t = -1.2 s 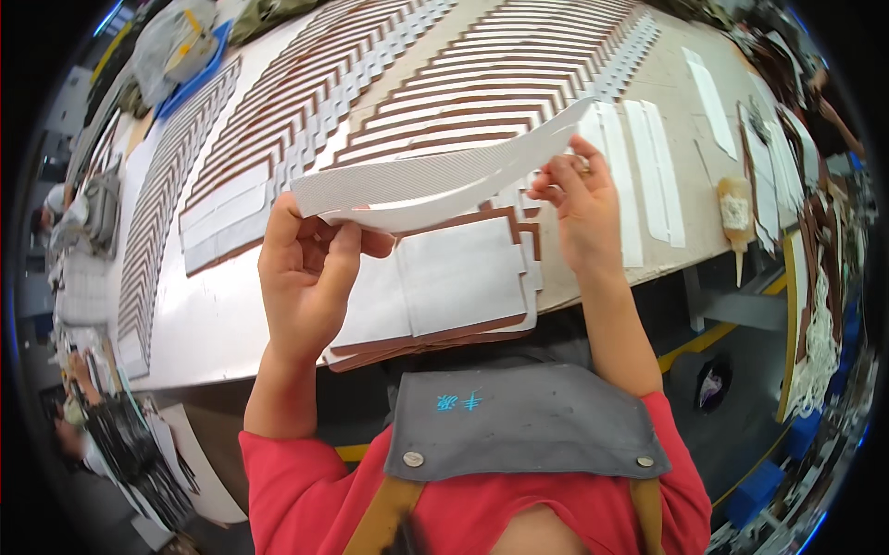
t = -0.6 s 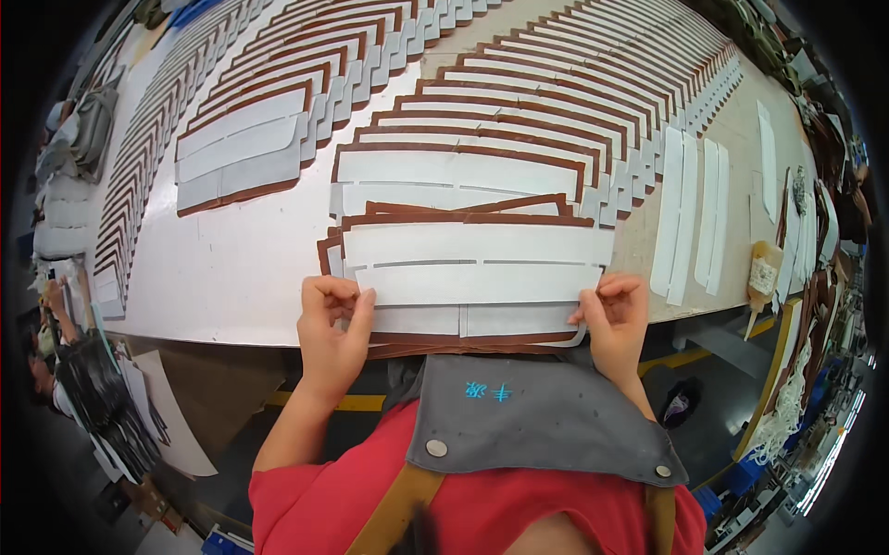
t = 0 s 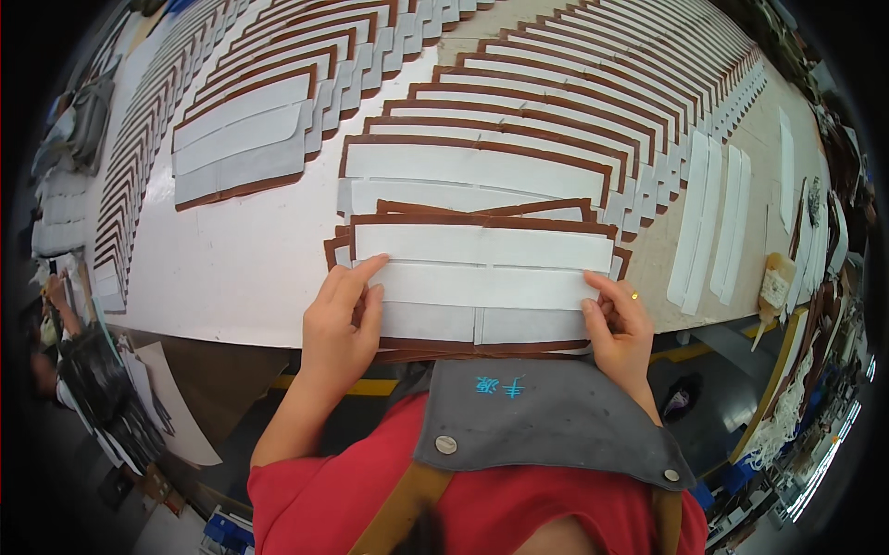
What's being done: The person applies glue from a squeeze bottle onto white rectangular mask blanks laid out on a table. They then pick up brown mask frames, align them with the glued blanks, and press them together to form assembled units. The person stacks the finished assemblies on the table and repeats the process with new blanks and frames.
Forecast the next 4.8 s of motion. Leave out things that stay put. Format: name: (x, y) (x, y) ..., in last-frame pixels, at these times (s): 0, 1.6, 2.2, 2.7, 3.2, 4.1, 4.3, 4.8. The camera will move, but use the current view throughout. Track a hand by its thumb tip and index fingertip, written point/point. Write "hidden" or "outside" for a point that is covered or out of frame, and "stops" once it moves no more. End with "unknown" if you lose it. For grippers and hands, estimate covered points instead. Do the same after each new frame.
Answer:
white slotted blank: (483, 266) (486, 262) (485, 271) (491, 270) (482, 261) (291, 161) (239, 142) (249, 136)
brown-edged frame panel: (481, 289) (485, 287) (484, 289) (487, 289) (483, 283) (285, 186) (235, 164) (245, 159)
left hand: (375, 293)/(384, 259) (464, 289)/(478, 272) (463, 297)/(477, 280) (466, 291)/(489, 263) (333, 254)/(337, 231) (191, 193)/(172, 174) (166, 174)/(150, 162) (182, 162)/(164, 148)
right hand: (585, 306)/(588, 279) (524, 242)/(527, 221) (523, 243)/(524, 235) (528, 259)/(518, 239) (596, 251)/(593, 224) (405, 131)/(405, 101) (309, 96)/(320, 69) (315, 99)/(313, 68)

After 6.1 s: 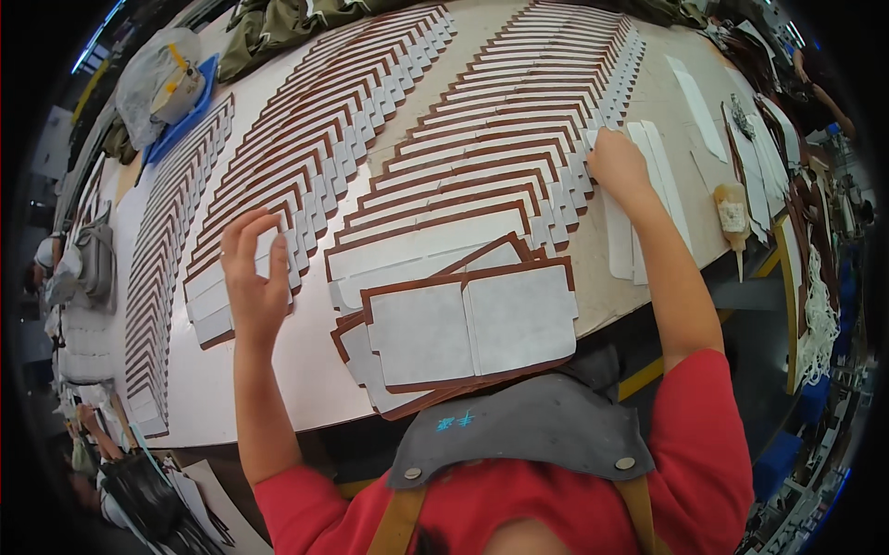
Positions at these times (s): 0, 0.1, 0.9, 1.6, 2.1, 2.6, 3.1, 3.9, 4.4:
white slotted blank: (617, 211) (624, 194) (471, 255) (473, 315) (472, 316) (472, 315) (469, 309) (471, 313) (462, 309)
left hand: (278, 239)/(276, 222) (300, 255)/(299, 235) (391, 308)/(380, 290) (397, 354)/(394, 331) (399, 353)/(396, 320) (395, 355)/(391, 322) (411, 344)/(407, 322) (450, 352)/(463, 331) (426, 348)/(437, 325)
right hand: (595, 150)/(599, 150) (605, 141)/(606, 143) (587, 237)/(590, 206) (570, 322)/(562, 299) (573, 323)/(560, 299) (567, 322)/(555, 289) (552, 280)/(549, 260) (490, 292)/(488, 283) (493, 284)/(490, 277)

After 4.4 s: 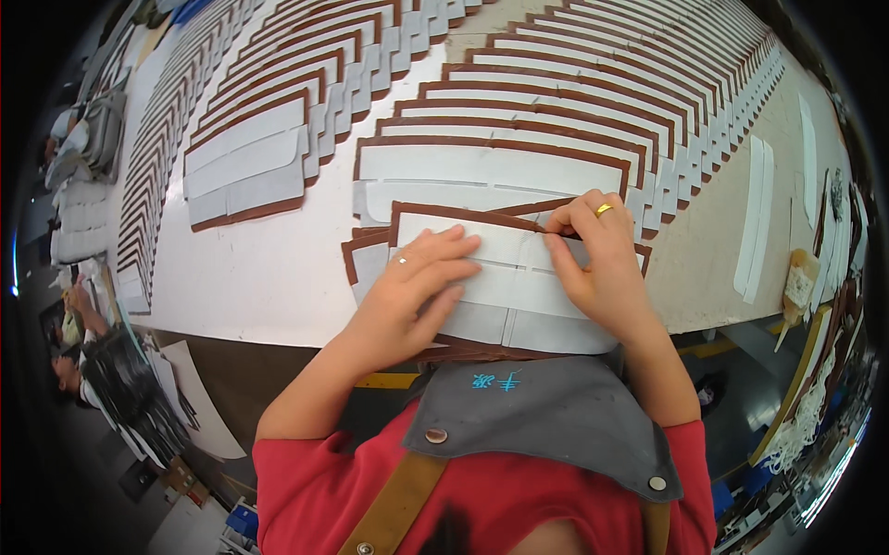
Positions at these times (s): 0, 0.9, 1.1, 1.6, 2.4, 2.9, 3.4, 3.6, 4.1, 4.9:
white slotted blank: (517, 268) (226, 177) (231, 167) stops
brown-edged frame panel: (513, 287) (234, 195) (237, 185) stops
white slotted blank: (756, 218) (756, 218) (756, 218) (756, 218) (750, 229) (776, 210) (589, 206) (531, 210) (495, 266) (488, 261)
left hand: (452, 290)/(475, 269) (182, 193)/(167, 180) (186, 181)/(168, 170) (195, 186)/(173, 172) (187, 170)/(182, 155) (324, 159)/(328, 125) (436, 200)/(446, 178) (397, 237)/(393, 213) (395, 321)/(375, 321) (394, 310)/(391, 277)
right hand: (556, 241)/(556, 233) (306, 127)/(311, 102) (304, 119)/(311, 92) (309, 119)/(303, 96) (751, 144)/(750, 143) (768, 136)/(764, 137) (705, 201)/(691, 180) (667, 215)/(656, 185) (603, 280)/(615, 237) (593, 275)/(586, 243)

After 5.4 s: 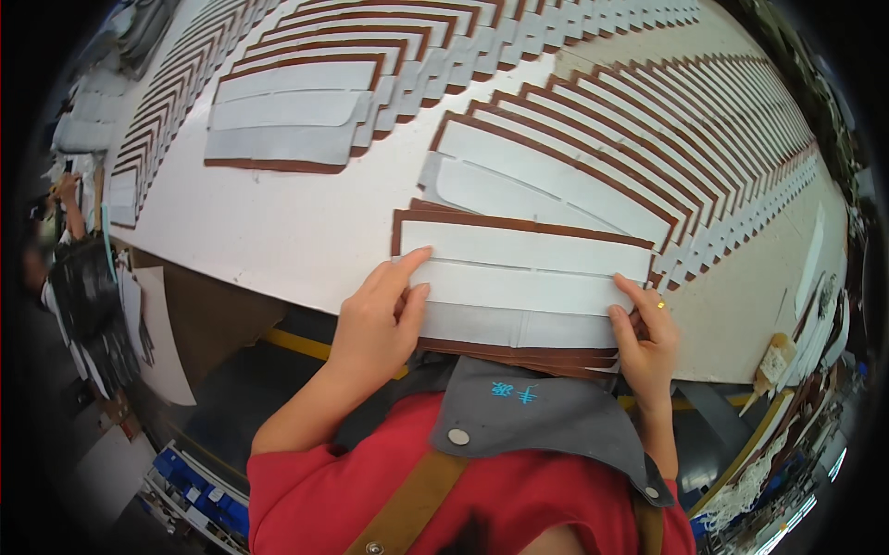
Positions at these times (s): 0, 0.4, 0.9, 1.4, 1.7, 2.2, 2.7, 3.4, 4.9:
white slotted blank: (531, 271) (522, 271) (529, 269) (522, 269) (523, 271) (525, 270) (529, 272) (398, 221) (261, 113)
brown-edged frame panel: (526, 289) (516, 290) (521, 290) (517, 290) (517, 291) (518, 290) (523, 290) (407, 235) (263, 134)
right hand: (615, 309)/(617, 278) (612, 308)/(618, 268) (592, 260)/(595, 237) (556, 247)/(554, 237) (559, 254)/(554, 248) (600, 288)/(584, 260) (558, 235)/(557, 222) (553, 209)/(559, 187) (355, 88)/(359, 57)

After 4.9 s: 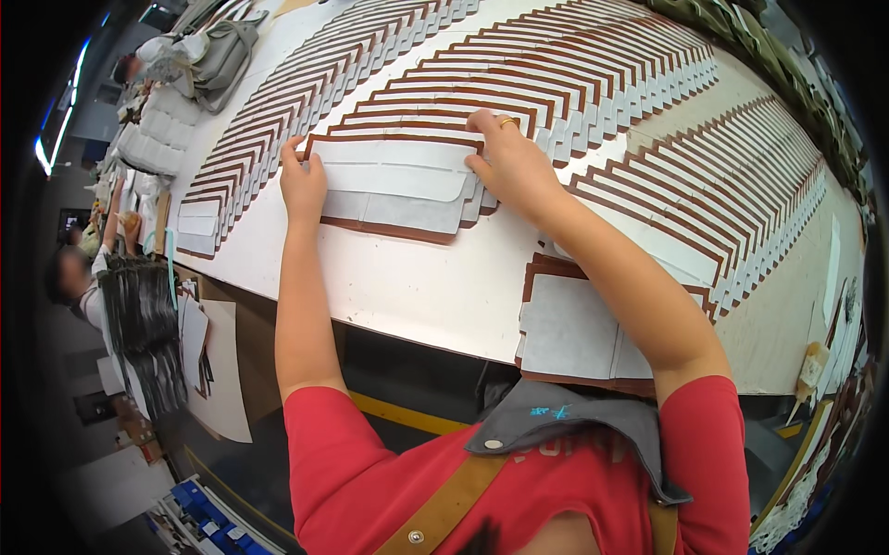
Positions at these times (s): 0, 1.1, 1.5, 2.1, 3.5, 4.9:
left hand: (315, 157)/(301, 139) (456, 151)/(462, 129) (639, 185)/(650, 168) (795, 306)/(780, 279) (762, 303)/(760, 274) (733, 279)/(739, 253)
right hand: (470, 155)/(472, 128) (815, 272)/(814, 271) (821, 278)/(820, 278) (789, 317)/(785, 322) (764, 313)/(767, 312) (792, 294)/(796, 298)

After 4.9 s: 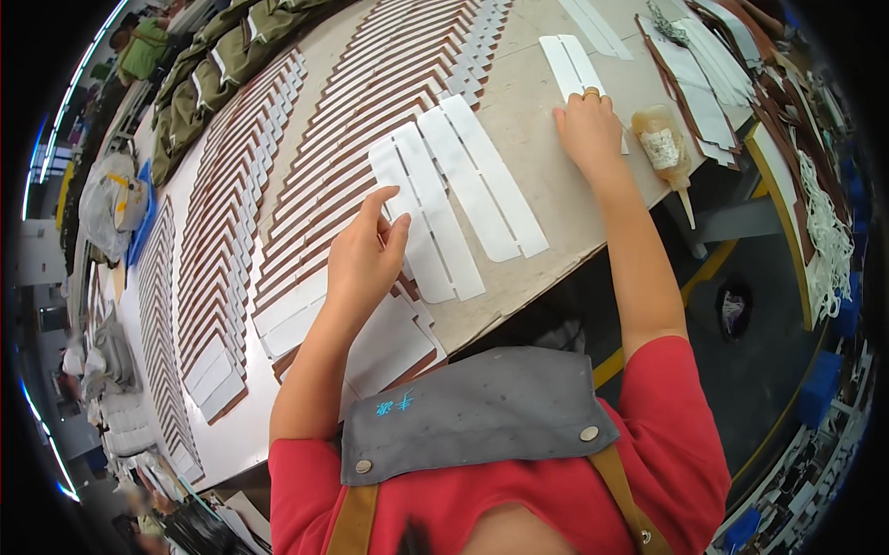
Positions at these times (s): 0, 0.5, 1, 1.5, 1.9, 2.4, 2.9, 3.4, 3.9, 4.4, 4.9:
white slotted blank: hidden hidden (460, 139) (435, 113) (523, 123) (461, 104) (432, 106) (414, 41) (418, 55) stops
glue squeeze bottle: (661, 146) (661, 146) (661, 146) (661, 146) (661, 146) (661, 146) (661, 146) (662, 140) (679, 118) (491, 59) (433, 61)
left hand: (405, 223)/(393, 194) (518, 138)/(514, 136) (422, 135)/(439, 134) (405, 116)/(425, 106) (510, 130)/(522, 127) (428, 93)/(446, 80) (406, 114)/(424, 103) (381, 32)/(392, 9) (404, 180)/(410, 154) (398, 220)/(394, 202) (400, 220)/(397, 203)
right hand: (562, 112)/(574, 107) (544, 133)/(545, 135) (645, 121)/(633, 119) (540, 146)/(540, 152) (615, 108)/(609, 106) (580, 134)/(579, 124) (559, 157)/(558, 135) (651, 134)/(678, 125) (701, 101)/(665, 100) (517, 51)/(498, 55) (442, 47)/(447, 60)

